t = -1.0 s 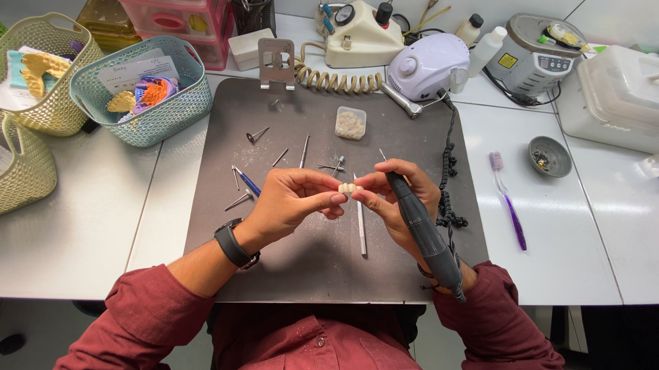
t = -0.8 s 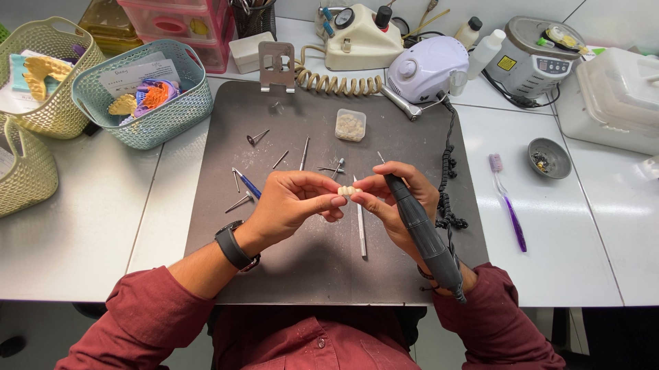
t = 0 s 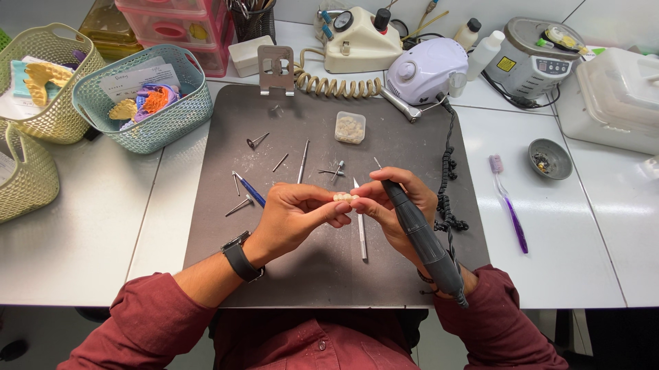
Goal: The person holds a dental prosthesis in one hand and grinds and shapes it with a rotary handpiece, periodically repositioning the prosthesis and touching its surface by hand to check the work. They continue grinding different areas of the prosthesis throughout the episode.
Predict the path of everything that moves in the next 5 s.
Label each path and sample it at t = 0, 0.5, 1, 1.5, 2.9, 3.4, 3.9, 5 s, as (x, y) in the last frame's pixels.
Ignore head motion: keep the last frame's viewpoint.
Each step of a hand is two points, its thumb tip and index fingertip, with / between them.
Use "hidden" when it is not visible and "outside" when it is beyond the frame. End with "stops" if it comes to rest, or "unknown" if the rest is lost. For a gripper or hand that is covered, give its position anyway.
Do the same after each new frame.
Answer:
small ivory dental prosthesis: (344, 197) (342, 195) (342, 203) (340, 212) (340, 208) (340, 209) (343, 207) (345, 174)
black rotary handpiece: (422, 236) (416, 239) (445, 245) (415, 274) (424, 262) (416, 264) (423, 239) (415, 214)
left hand: (338, 207)/(346, 200) (337, 204)/(345, 197) (339, 209)/(339, 200) (340, 214)/(341, 207) (341, 213)/(341, 207) (340, 212)/(340, 206) (339, 212)/(346, 198) (301, 158)/(299, 158)
right hand: (360, 202)/(373, 173) (356, 205)/(367, 176) (369, 206)/(371, 192) (349, 226)/(358, 215) (349, 223)/(359, 212) (345, 226)/(356, 212) (367, 193)/(370, 172) (358, 184)/(371, 158)

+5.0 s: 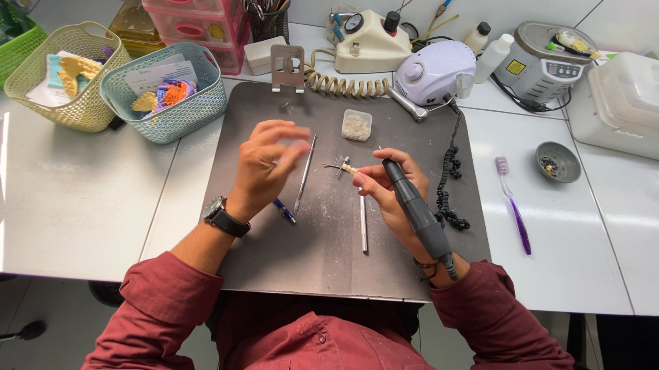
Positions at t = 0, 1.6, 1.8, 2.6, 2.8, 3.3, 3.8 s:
small ivory dental prosthesis: (349, 170) (360, 154) (360, 152) (354, 169) (351, 171) (352, 173) (351, 177)
black rotary handpiece: (417, 211) (423, 196) (423, 195) (414, 206) (418, 203) (423, 211) (426, 212)
right hand: (362, 179)/(375, 154) (373, 161)/(388, 139) (373, 160)/(388, 138) (363, 174)/(377, 146) (365, 175)/(376, 147) (367, 181)/(378, 151) (368, 183)/(379, 153)

